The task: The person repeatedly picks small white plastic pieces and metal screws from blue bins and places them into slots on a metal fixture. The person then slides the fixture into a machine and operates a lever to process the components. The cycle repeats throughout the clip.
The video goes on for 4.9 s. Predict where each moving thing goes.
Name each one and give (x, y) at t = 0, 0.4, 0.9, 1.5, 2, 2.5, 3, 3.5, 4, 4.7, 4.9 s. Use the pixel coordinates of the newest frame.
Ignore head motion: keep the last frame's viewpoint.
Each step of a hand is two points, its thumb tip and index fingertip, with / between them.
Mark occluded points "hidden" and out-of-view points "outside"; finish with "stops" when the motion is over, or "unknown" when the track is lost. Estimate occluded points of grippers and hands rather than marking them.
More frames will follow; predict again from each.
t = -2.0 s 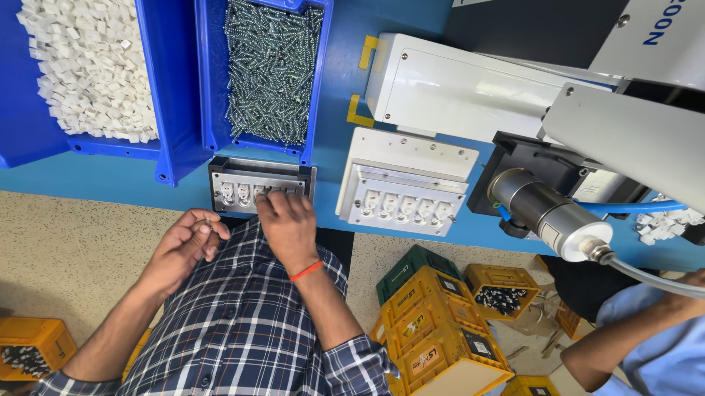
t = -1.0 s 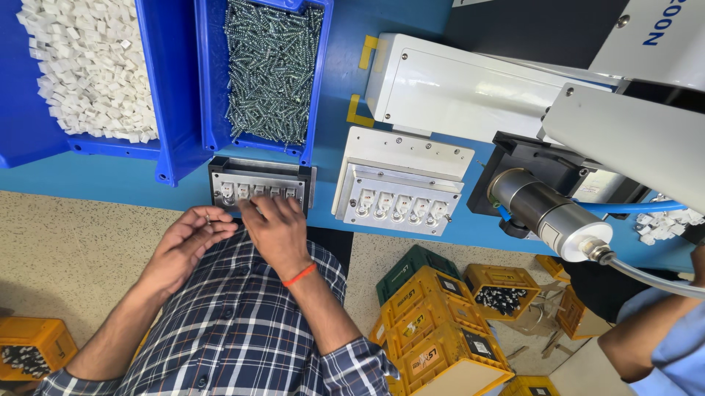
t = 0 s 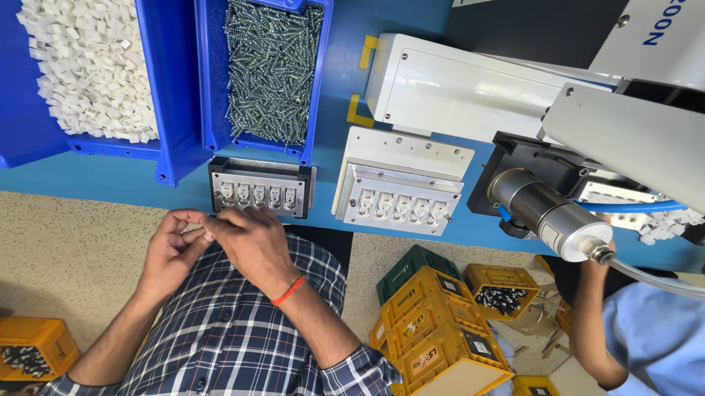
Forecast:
handful of metal screws: (205, 229) (205, 228) (187, 224) hidden hidden hidden hidden hidden hidden hidden hidden
handful of small white plastic pieces: hidden hidden hidden hidden (110, 84) (100, 77) (124, 204) (220, 230) (198, 227) (229, 228) (235, 230)
left hand: (209, 237)/(203, 216) (202, 229)/(203, 214) (180, 222)/(176, 211) (131, 133)/(105, 102) (97, 56)/(113, 69) (73, 40)/(106, 75) (116, 209)/(126, 211) (213, 228)/(230, 223) (188, 220)/(200, 216) (221, 226)/(231, 223) (232, 228)/(240, 226)
right hand: (215, 235)/(208, 223) (209, 236)/(214, 231) (231, 201)/(227, 192) (261, 238)/(265, 229) (271, 251)/(275, 242) (272, 254)/(274, 244) (219, 286)/(226, 260) (267, 231)/(264, 223) (288, 204)/(289, 195) (288, 202)/(292, 192) (247, 245)/(251, 223)

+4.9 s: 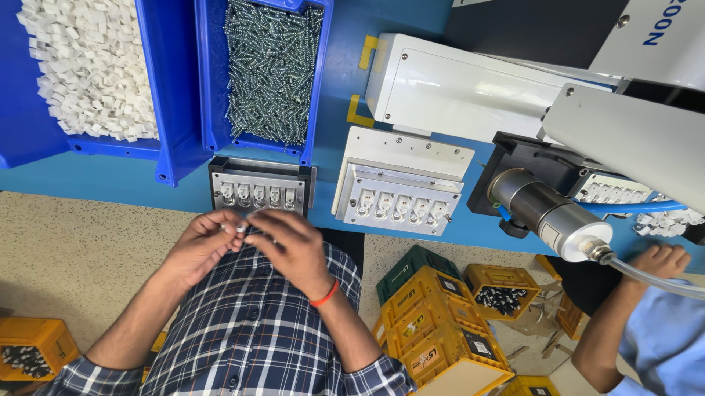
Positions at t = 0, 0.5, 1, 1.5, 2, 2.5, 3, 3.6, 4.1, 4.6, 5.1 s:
handful of small white plastic pieces: (235, 229) (224, 220) (211, 223) (218, 220) (222, 215) (205, 216) (206, 220) (201, 208) (199, 212) (114, 182) hidden
left hand: (231, 227)/(239, 225) (227, 219)/(243, 214) (215, 221)/(227, 219) (217, 221)/(226, 210) (223, 216)/(239, 201) (199, 213)/(213, 209) (211, 220)/(221, 208) (195, 212)/(206, 202) (189, 209)/(204, 204) (120, 188)/(118, 167) (161, 209)/(164, 195)
right hand: (246, 244)/(251, 221) (278, 205)/(276, 197) (277, 199)/(274, 194) (279, 193)/(273, 190) (256, 217)/(253, 209) (258, 195)/(256, 191) (225, 227)/(217, 215) (243, 193)/(241, 190) (221, 205)/(222, 194) (226, 198)/(224, 189) (225, 193)/(222, 189)

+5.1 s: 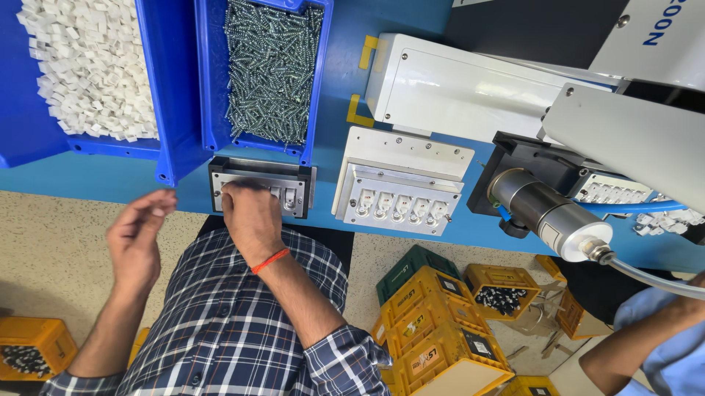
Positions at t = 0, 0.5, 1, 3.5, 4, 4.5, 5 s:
metal fixture plate with five slots: (258, 195) (258, 195) (258, 196) (271, 233) hidden hidden hidden
metal fixture plate with five slots: (401, 207) (401, 207) (401, 207) (401, 207) (407, 209) (341, 247) (267, 198)
metal fixture plate with five slots: (615, 191) (615, 191) (615, 191) (615, 191) (615, 191) (621, 199) (475, 247)
left hand: (161, 210)/(164, 196) (171, 206)/(177, 194) (221, 207)/(217, 189) (44, 191)/(33, 183) (403, 214)/(423, 182) (324, 261)/(343, 225) (269, 222)/(279, 178)
right hand: (224, 195)/(222, 190) (224, 193)/(223, 192) (241, 201)/(238, 187) (277, 233)/(267, 210) (541, 234)/(546, 229) (617, 207)/(624, 183) (455, 259)/(482, 217)

